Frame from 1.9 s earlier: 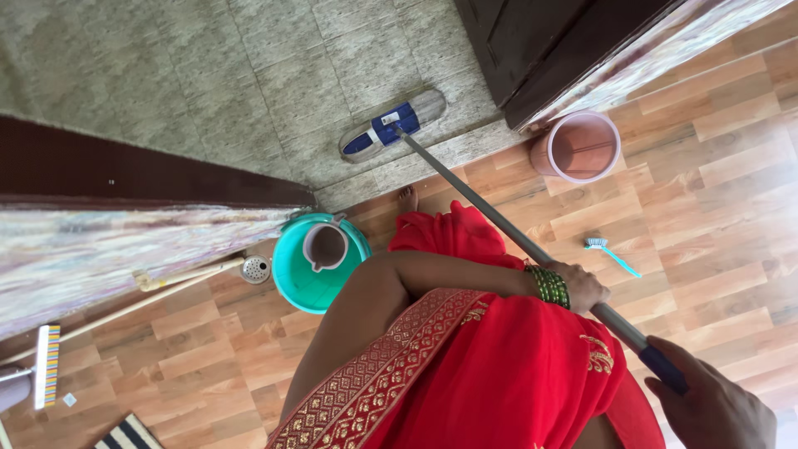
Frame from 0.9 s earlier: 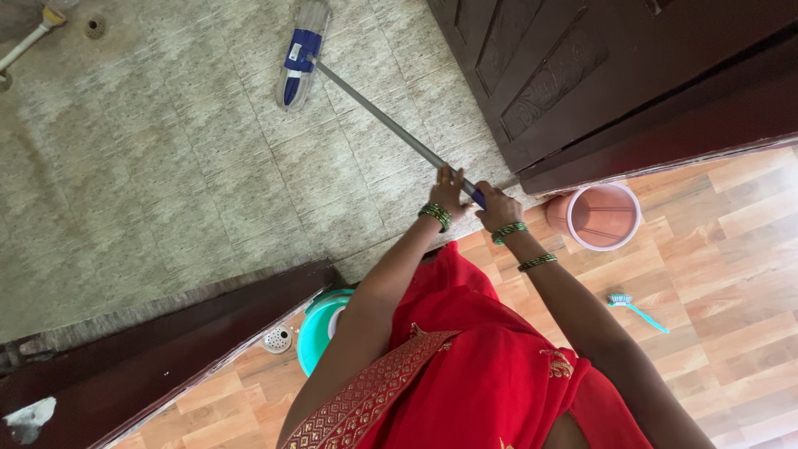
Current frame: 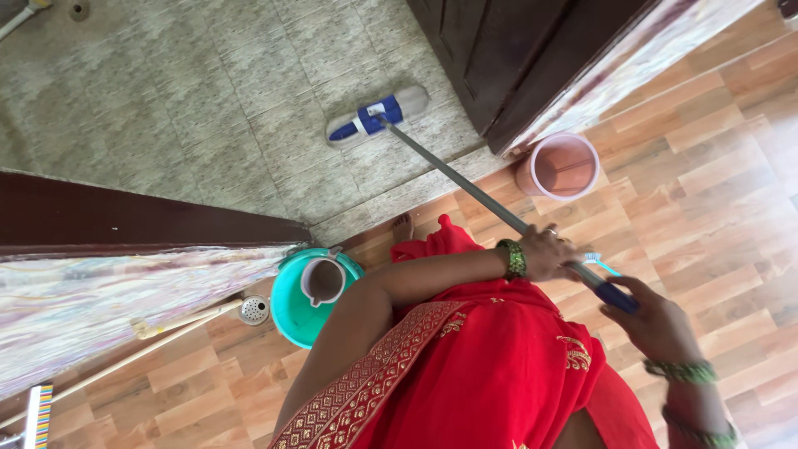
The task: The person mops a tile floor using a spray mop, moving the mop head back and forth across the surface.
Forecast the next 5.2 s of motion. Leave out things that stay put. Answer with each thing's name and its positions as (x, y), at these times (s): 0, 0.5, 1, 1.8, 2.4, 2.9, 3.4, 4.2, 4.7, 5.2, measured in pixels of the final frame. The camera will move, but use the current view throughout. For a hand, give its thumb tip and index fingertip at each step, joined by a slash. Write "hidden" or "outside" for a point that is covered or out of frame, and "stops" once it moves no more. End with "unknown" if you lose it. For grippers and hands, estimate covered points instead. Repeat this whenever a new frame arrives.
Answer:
blue flat mop with grey handle: (459, 181) (473, 206) (443, 130) (430, 123) (490, 220) (484, 192) (419, 66) (415, 124) (460, 225) (445, 206)
left hand: (575, 283)/(581, 259) (563, 320)/(581, 311) (518, 229)/(531, 214) (501, 216)/(505, 211) (572, 304)/(589, 287) (547, 269)/(560, 259) (470, 143)/(476, 127) (484, 204)/(482, 193) (562, 287)/(564, 274) (531, 259)/(520, 249)
right hand: (606, 308)/(614, 281) (610, 370)/(626, 344) (548, 256)/(553, 229) (522, 255)/(525, 227) (668, 394)/(677, 351) (615, 344)/(633, 314) (499, 177)/(507, 143) (528, 263)/(518, 226) (668, 384)/(644, 320) (613, 331)/(606, 291)

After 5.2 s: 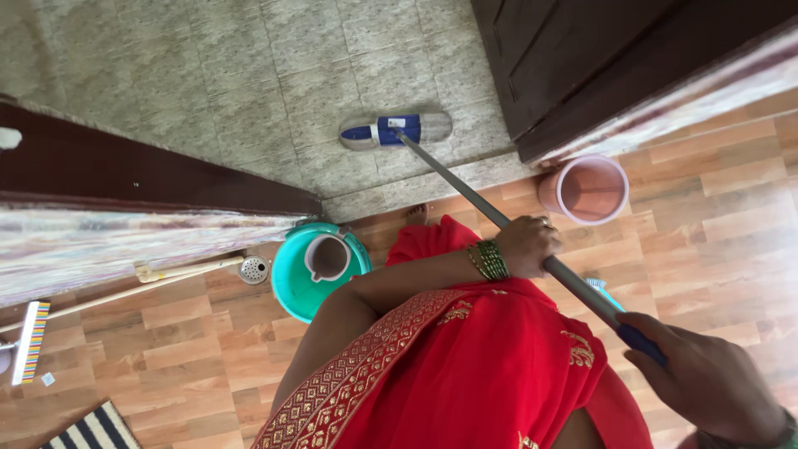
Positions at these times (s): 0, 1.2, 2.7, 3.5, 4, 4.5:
blue flat mop with grey handle: (476, 200) (383, 58) (441, 190) (336, 66) (368, 115) (459, 210)
left hand: (551, 268)/(542, 257) (430, 143)/(429, 130) (532, 270)/(533, 251) (415, 148)/(415, 138) (456, 191)/(456, 188) (595, 310)/(590, 290)
right hand: (627, 354)/(627, 314) (455, 194)/(448, 155) (588, 333)/(600, 295) (428, 170)/(418, 141) (479, 223)/(460, 196) (638, 341)/(619, 304)

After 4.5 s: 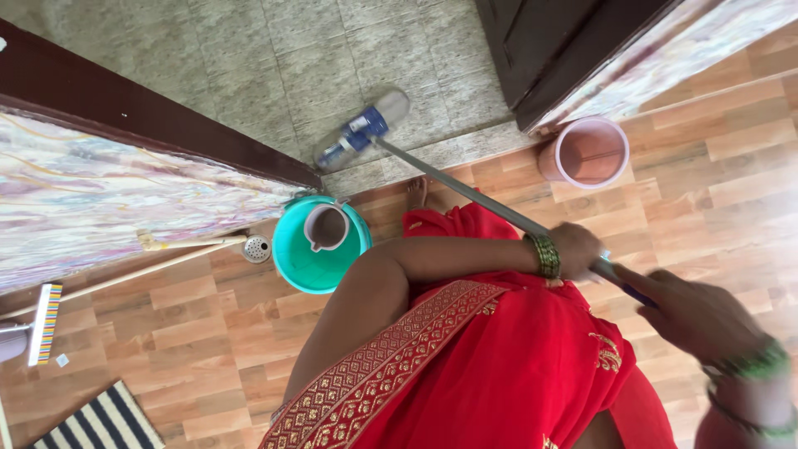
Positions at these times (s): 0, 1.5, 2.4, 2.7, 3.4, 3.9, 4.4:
blue flat mop with grey handle: (459, 187) (368, 46) (504, 192) (510, 204) (442, 46) (442, 55) (515, 155)
left hand: (598, 283)/(593, 264) (461, 125)/(455, 105) (630, 340)/(632, 315) (627, 344)/(649, 350) (510, 140)/(510, 139) (502, 166)/(503, 161) (611, 290)/(611, 268)
right hand: (642, 310)/(622, 274) (471, 134)/(478, 121) (675, 356)/(691, 324) (673, 384)/(692, 350) (517, 170)/(526, 150) (511, 189)/(520, 166) (637, 297)/(641, 276)

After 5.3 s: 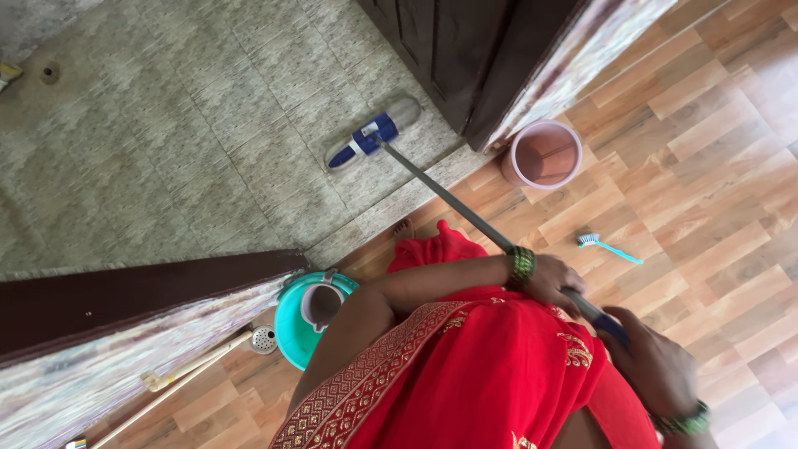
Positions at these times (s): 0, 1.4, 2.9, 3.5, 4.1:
blue flat mop with grey handle: (454, 203) (421, 156) (392, 104) (376, 112) (470, 170)
left hand: (573, 317)/(568, 304) (528, 263)/(533, 245) (479, 196)/(480, 169) (441, 203)/(444, 175) (550, 250)/(558, 218)
right hand: (599, 336)/(607, 310) (533, 266)/(543, 252) (477, 211)/(484, 185) (441, 213)/(442, 191) (578, 274)/(581, 247)

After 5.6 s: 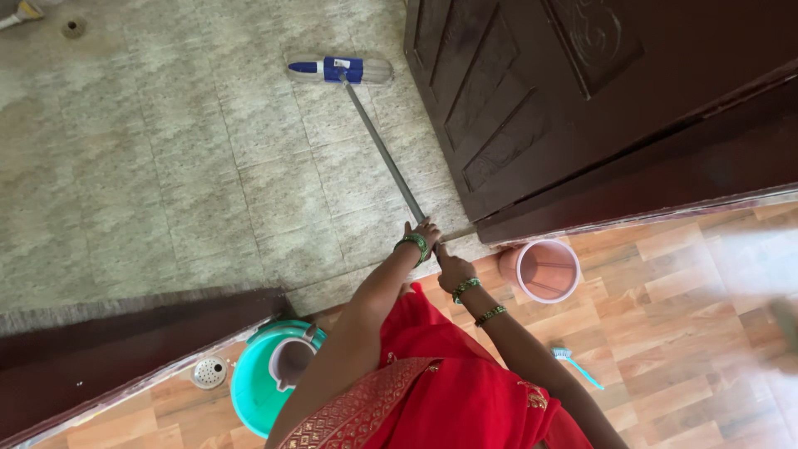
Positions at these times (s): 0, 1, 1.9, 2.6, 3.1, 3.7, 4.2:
blue flat mop with grey handle: (384, 153) (445, 306) (381, 161) (394, 178) (456, 273) (452, 262) (408, 146)
left hand: (426, 252)/(440, 233) (588, 439)/(608, 429) (447, 232)/(447, 212) (475, 263)/(466, 230) (592, 365)/(586, 335) (568, 367)/(555, 317) (458, 238)/(458, 230)
right hand: (441, 273)/(443, 240) outside/(617, 436) (453, 263)/(458, 266) (473, 285)/(478, 288) (596, 428)/(577, 409) (584, 414)/(568, 381) (450, 258)/(458, 235)

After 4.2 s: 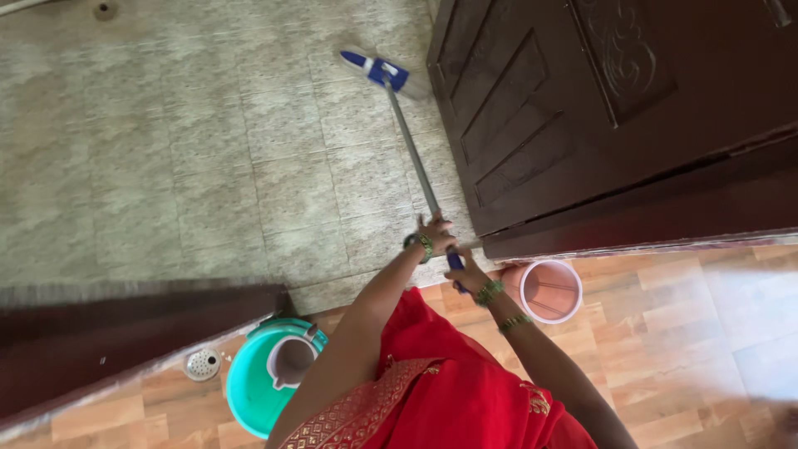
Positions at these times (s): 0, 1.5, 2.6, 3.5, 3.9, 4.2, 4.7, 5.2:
blue flat mop with grey handle: (415, 157) (431, 320) (327, 170) (394, 337) (372, 300) (334, 231) (281, 177) (306, 239)
left hand: (454, 254)/(454, 246) outside (391, 250)/(395, 248) (526, 426)/(523, 414) (490, 379)/(500, 373) (431, 296)/(434, 294) (361, 242)/(362, 239) (412, 300)/(410, 295)
right hand: (445, 274)/(455, 251) outside (403, 301)/(395, 266) outside/(559, 434) (529, 441)/(517, 397) (452, 337)/(446, 306) (377, 286)/(368, 249) (450, 336)/(422, 305)

